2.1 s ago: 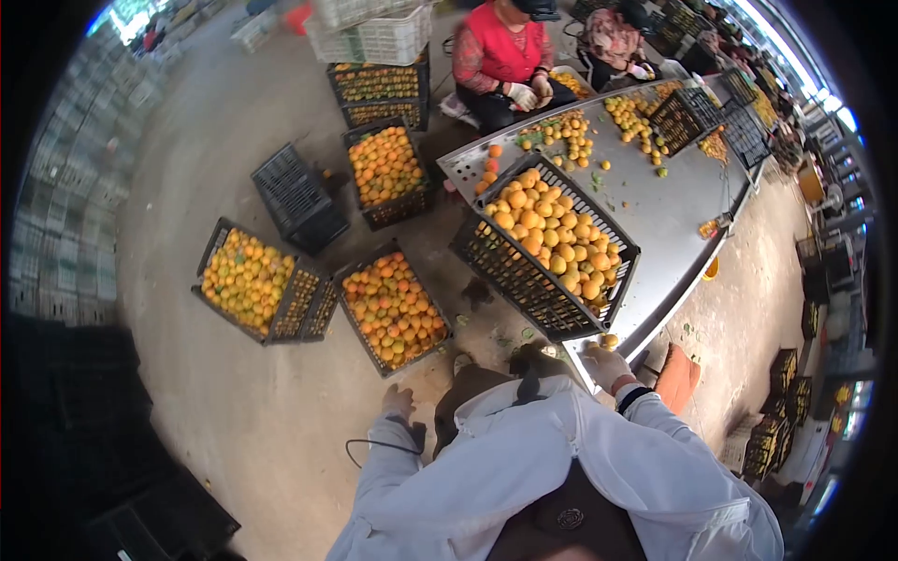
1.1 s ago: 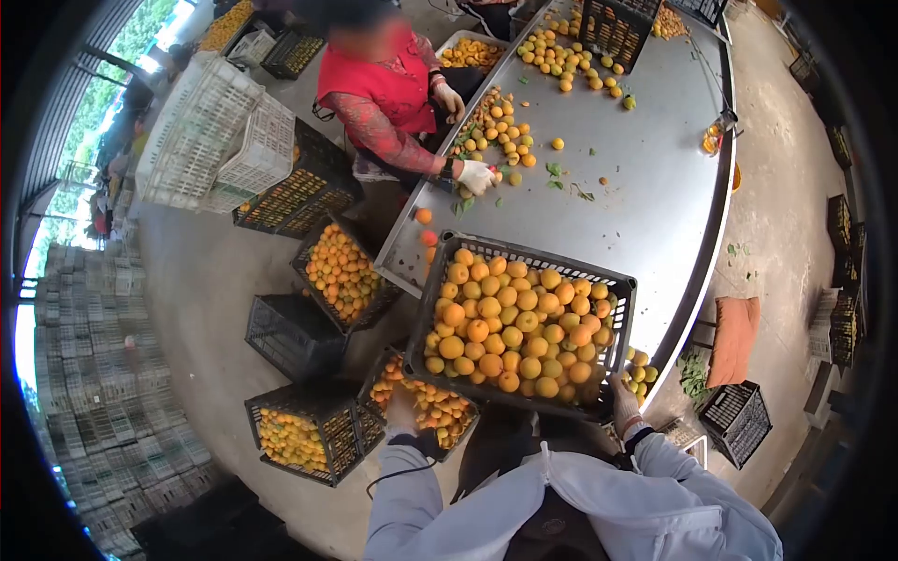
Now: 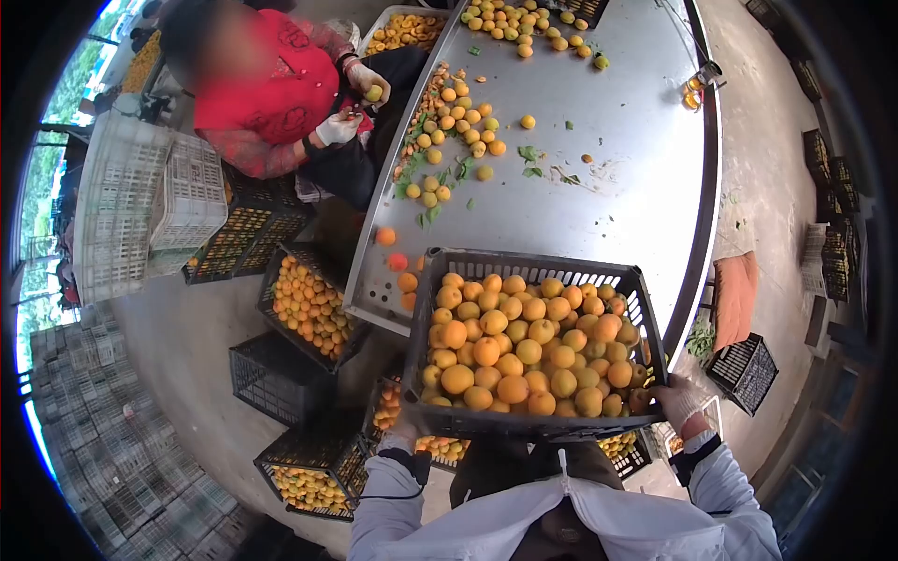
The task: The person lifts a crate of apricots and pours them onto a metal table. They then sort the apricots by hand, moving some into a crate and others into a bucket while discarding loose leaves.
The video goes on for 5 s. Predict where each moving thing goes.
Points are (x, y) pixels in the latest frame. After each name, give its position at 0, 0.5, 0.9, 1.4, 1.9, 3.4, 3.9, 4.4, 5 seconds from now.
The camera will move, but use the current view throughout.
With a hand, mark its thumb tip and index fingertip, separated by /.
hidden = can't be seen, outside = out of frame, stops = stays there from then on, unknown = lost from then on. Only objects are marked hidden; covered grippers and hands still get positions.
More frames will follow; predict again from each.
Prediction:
black plastic crate: (536, 345) (541, 309) (538, 286) (532, 286) (545, 222) (577, 313) (602, 306) (574, 379) (533, 410)
left hand: (410, 402)/(417, 398) (404, 342)/(414, 348) (416, 343)/(413, 342) (441, 357)/(418, 334) (446, 251)/(422, 235) (437, 320)/(459, 315) (428, 399)/(437, 377) (445, 466)/(450, 441) (441, 481)/(433, 464)
right hand: (652, 392)/(654, 385) (674, 238)/(667, 254) (649, 333)/(659, 329) (623, 371)/(639, 350) (670, 273)/(673, 270) (722, 271)/(704, 263) (787, 325)/(769, 297) (703, 444)/(699, 425) (648, 475)/(644, 457)

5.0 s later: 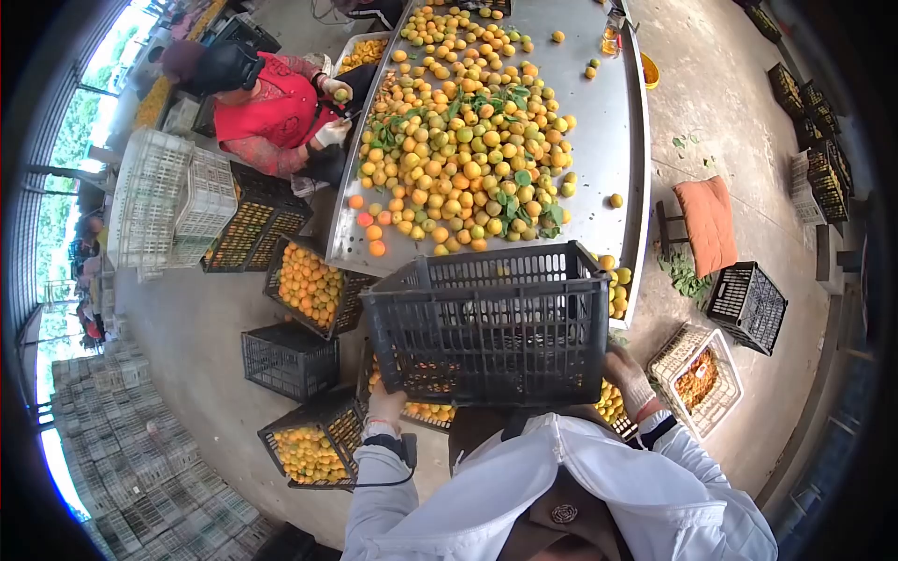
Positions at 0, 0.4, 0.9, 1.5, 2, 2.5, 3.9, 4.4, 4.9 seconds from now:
black plastic crate: (488, 325) (487, 337) (489, 335) (488, 355) (445, 417) (459, 419) (443, 496) stops
left hand: (400, 394)/(394, 379) (410, 405)/(397, 391) (455, 402)/(435, 387) (463, 477)/(459, 462) (448, 521)/(450, 516) (457, 518)/(449, 503) (459, 524)/(456, 521) (390, 493)/(390, 495) (289, 482)/(287, 465)
right hand: (604, 357)/(601, 346) (600, 299)/(586, 305) (567, 356)/(575, 354) (498, 481)/(518, 460) (472, 510)/(480, 488) (494, 502)/(488, 488) (481, 491)/(486, 475) (523, 487)/(530, 477) (538, 485)/(545, 475)

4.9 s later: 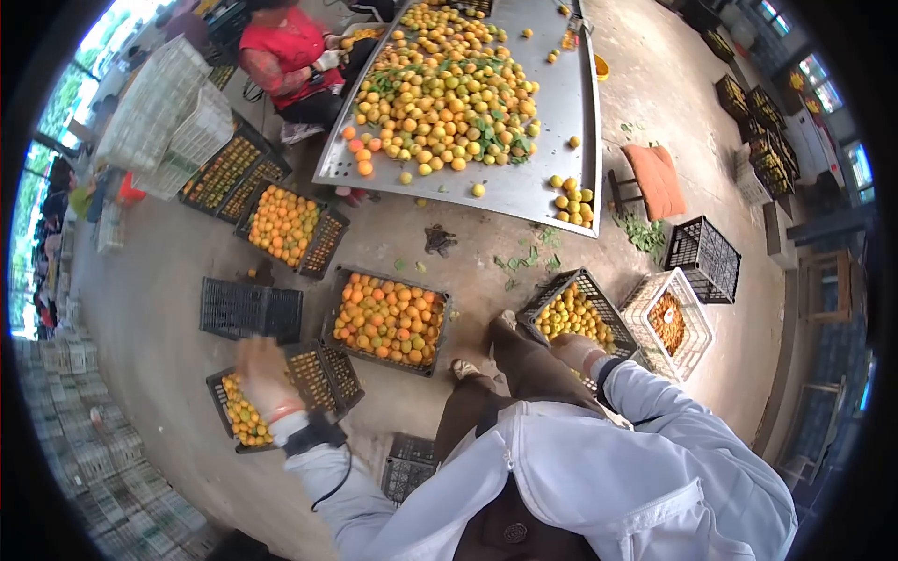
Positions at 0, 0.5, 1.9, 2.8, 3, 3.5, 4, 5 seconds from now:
black crate of yellow-green apricots: (575, 323) (575, 323) (575, 323) (575, 323) (575, 323) (563, 317) (489, 253) (486, 248)
left hand: (245, 354)/(246, 339) (205, 36)/(233, 6) (428, 177)/(417, 156) (375, 205)/(367, 202) (372, 198)/(364, 196) (380, 180)/(373, 172) (386, 175)/(374, 164) (388, 186)/(378, 200)
right hand: (550, 353)/(553, 350) (618, 271)/(611, 272) (523, 201)/(528, 208) (520, 210)/(521, 204) (529, 271)/(539, 264) (555, 298)/(552, 299) (463, 241)/(461, 240) (488, 178)/(495, 190)

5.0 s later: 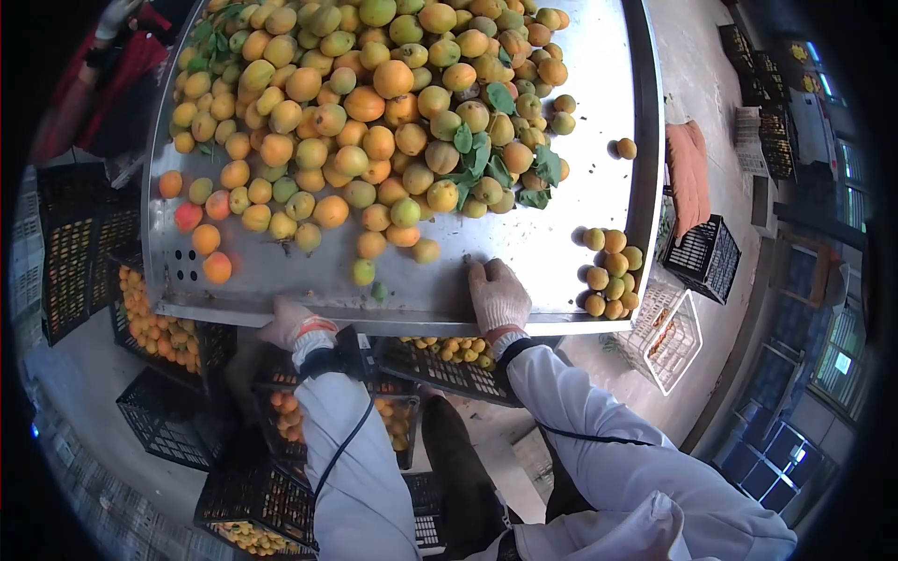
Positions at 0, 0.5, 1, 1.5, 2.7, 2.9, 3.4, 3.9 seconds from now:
green leaf cluster: (474, 151) (472, 146) (585, 137) hidden hidden hidden hidden hidden
yellow-green apricot: hidden hidden hidden hidden (409, 174) (440, 248) (474, 378) hidden
right hand: (477, 262)/(487, 272) (475, 158)/(492, 129) (594, 159)/(593, 158) (540, 170)/(544, 141) (430, 186)/(412, 176) (445, 255)/(439, 234) (486, 395)/(477, 374) (397, 285)/(381, 265)

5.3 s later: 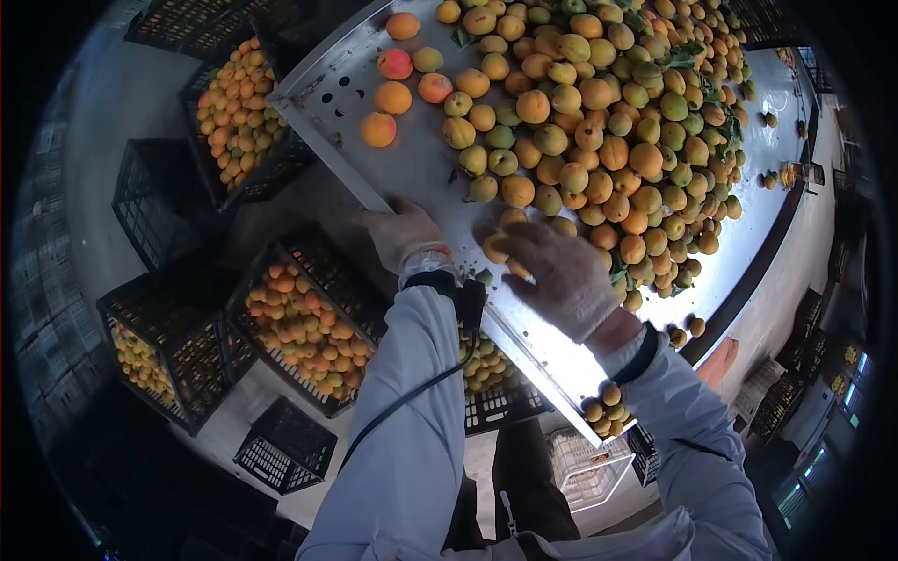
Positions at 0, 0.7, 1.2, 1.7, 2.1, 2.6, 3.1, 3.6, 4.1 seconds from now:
leafy apricot twig: (619, 269) (619, 269) (619, 269) (619, 269) (619, 269) (619, 269) (623, 303) (615, 336) (602, 334)
small green apricot: (478, 252) (478, 252) (478, 252) (478, 252) (455, 232) hidden hidden hidden hidden
left hand: (399, 207)/(374, 211) (398, 201)/(371, 212) (398, 197)/(376, 216) (398, 207)/(375, 216) (399, 199)/(376, 220) (397, 198)/(379, 218) (399, 202)/(376, 219) (390, 200)/(373, 213) (376, 205)/(360, 202)
right hand: (514, 281)/(502, 247) (507, 134)/(491, 110) (464, 219)/(452, 210) (523, 290)/(514, 273) (471, 259)/(464, 241) (551, 373)/(564, 340) (616, 319)/(618, 313) (634, 353)/(636, 346) (593, 358)/(606, 346)

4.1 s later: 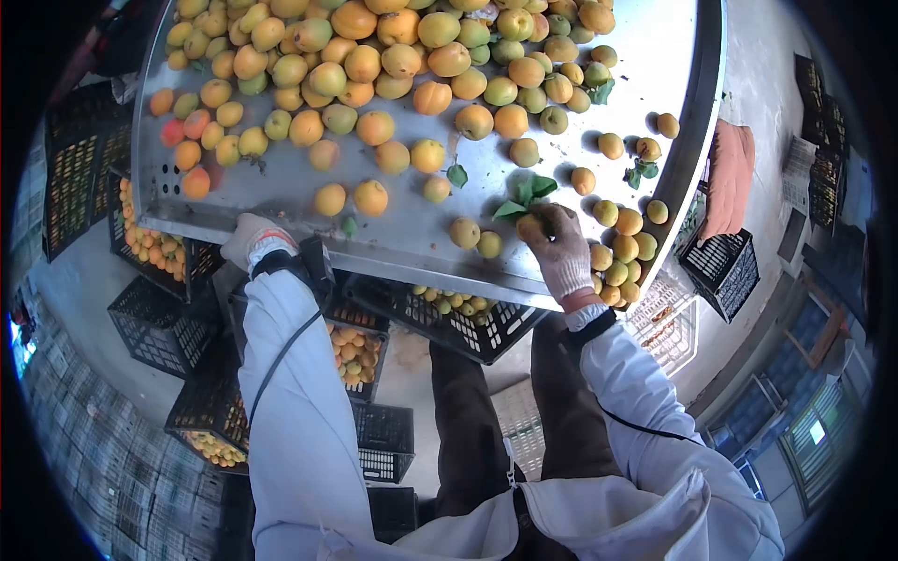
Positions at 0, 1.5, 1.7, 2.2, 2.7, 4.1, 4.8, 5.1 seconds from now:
leafy apricot twig: (526, 196) (516, 238) (503, 295) hidden hidden hidden hidden hidden
yellow apricot: (529, 226) (484, 270) (419, 238) (438, 244) stops
small apricot with leaf: (490, 244) (490, 244) (490, 244) (496, 255) (493, 318) hidden hidden hidden
handful of apricots: hidden hidden hidden hidden hidden (580, 106) (536, 273) (506, 321)
left hand: (254, 224)/(246, 229) (481, 272)/(493, 278) (414, 242)/(423, 244) (346, 224)/(317, 217) (317, 232)/(310, 254) stops
right hand: (527, 231)/(538, 208) (542, 267)/(530, 250) (527, 322)/(514, 308) (519, 286)/(520, 264) (494, 333)/(504, 308) (579, 118)/(580, 90) (541, 296)/(527, 258) (506, 336)/(492, 297)

